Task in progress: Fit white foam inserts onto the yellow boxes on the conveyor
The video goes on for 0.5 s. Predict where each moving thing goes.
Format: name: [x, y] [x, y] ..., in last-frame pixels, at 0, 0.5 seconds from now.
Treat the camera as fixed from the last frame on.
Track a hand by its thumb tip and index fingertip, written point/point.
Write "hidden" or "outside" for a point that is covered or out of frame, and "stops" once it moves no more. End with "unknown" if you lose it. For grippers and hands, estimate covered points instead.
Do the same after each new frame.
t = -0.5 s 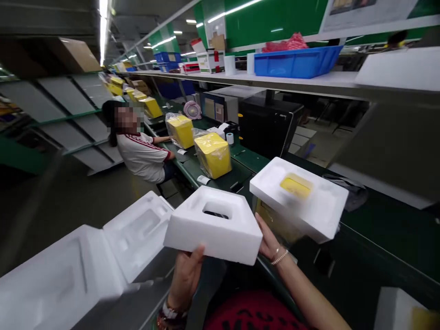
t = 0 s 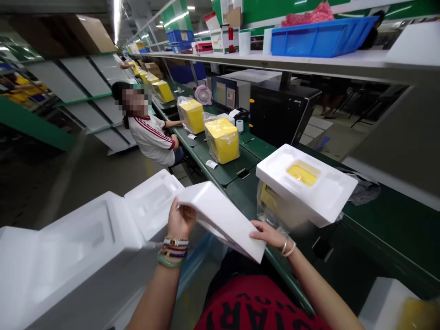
white foam insert: [221, 218] [250, 223]
left hand: [181, 200]/[186, 196] [228, 247]/[229, 236]
right hand: [250, 236]/[244, 231] [273, 219]/[265, 221]

